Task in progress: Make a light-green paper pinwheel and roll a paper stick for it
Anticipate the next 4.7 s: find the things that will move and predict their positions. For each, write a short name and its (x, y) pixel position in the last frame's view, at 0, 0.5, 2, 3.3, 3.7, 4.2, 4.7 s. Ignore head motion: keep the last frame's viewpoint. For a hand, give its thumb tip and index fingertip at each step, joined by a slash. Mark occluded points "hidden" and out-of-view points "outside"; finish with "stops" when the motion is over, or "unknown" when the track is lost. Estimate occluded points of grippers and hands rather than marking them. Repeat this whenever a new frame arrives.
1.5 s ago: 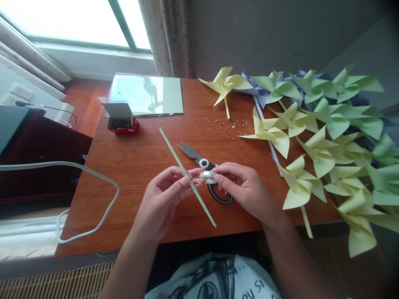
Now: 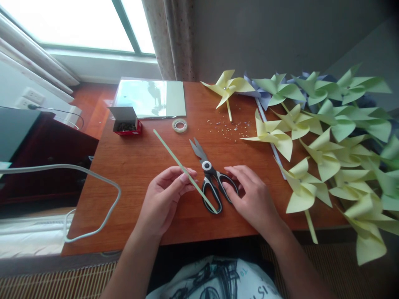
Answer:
light-green rolled paper stick: (185, 171) (196, 170) (206, 174) (200, 178) (196, 172) (206, 178) (226, 198)
black-and-white scissors: (207, 167) (209, 167) (209, 167) (208, 167) (213, 166) (249, 162) (256, 150)
left hand: (191, 174)/(192, 173) (207, 179)/(205, 177) (214, 186)/(217, 185) (205, 188)/(202, 175) (202, 189)/(199, 173) (209, 190)/(206, 188) (230, 205)/(225, 209)
right hand: (228, 181)/(224, 169) (216, 188)/(207, 183) (214, 195)/(210, 203) (214, 198)/(216, 175) (230, 197)/(229, 171) (252, 196)/(239, 180) (239, 178)/(239, 173)

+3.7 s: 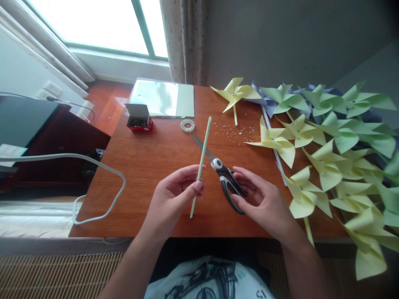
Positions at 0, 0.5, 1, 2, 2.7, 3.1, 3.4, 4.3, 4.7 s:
light-green rolled paper stick: (201, 168) (210, 174) (227, 194) (232, 198) (215, 176) (221, 180) (226, 183) (226, 174) (223, 172)
black-and-white scissors: (217, 164) (252, 162) (259, 151) (259, 153) (254, 201) (238, 204) (237, 203) (233, 191) (230, 193)
left hand: (205, 184)/(204, 169) (212, 185)/(209, 183) (231, 201)/(225, 205) (232, 201)/(238, 213) (216, 184)/(217, 194) (220, 189)/(218, 199) (223, 192)/(221, 204) (208, 200)/(197, 164) (215, 203)/(214, 166)
right hand: (231, 196)/(231, 171) (252, 194)/(241, 179) (241, 177)/(241, 173) (238, 179)/(242, 167) (260, 233)/(256, 199) (247, 236)/(241, 205) (246, 236)/(241, 205) (240, 216)/(241, 193) (241, 217)/(238, 192)

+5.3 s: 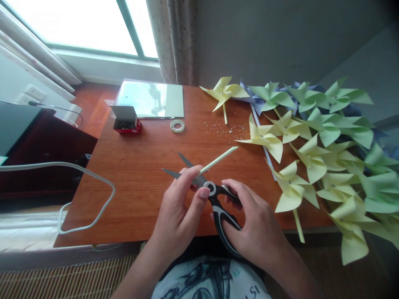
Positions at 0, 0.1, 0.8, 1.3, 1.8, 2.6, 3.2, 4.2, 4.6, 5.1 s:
light-green rolled paper stick: (206, 169) (207, 169) (203, 169) (202, 168) (202, 169) (201, 167) (201, 166) (205, 165) (188, 153) (160, 150)
black-and-white scissors: (210, 189) (210, 188) (207, 187) (207, 186) (206, 186) (205, 184) (205, 184) (202, 179) (211, 171) (213, 166)
left hand: (204, 188)/(207, 173) (206, 192)/(207, 172) (199, 178)/(206, 182) (199, 176)/(207, 181) (200, 176)/(206, 181) (201, 173)/(208, 177) (201, 173)/(207, 177) (200, 173)/(207, 174) (187, 163)/(195, 165) (164, 159)/(171, 161)
right hand: (224, 210)/(222, 184) (223, 211)/(222, 184) (225, 207)/(217, 178) (224, 206)/(217, 177) (226, 207)/(217, 176) (221, 206)/(216, 174) (220, 206)/(215, 176) (217, 200)/(212, 176) (223, 190)/(223, 170) (209, 188)/(215, 180)

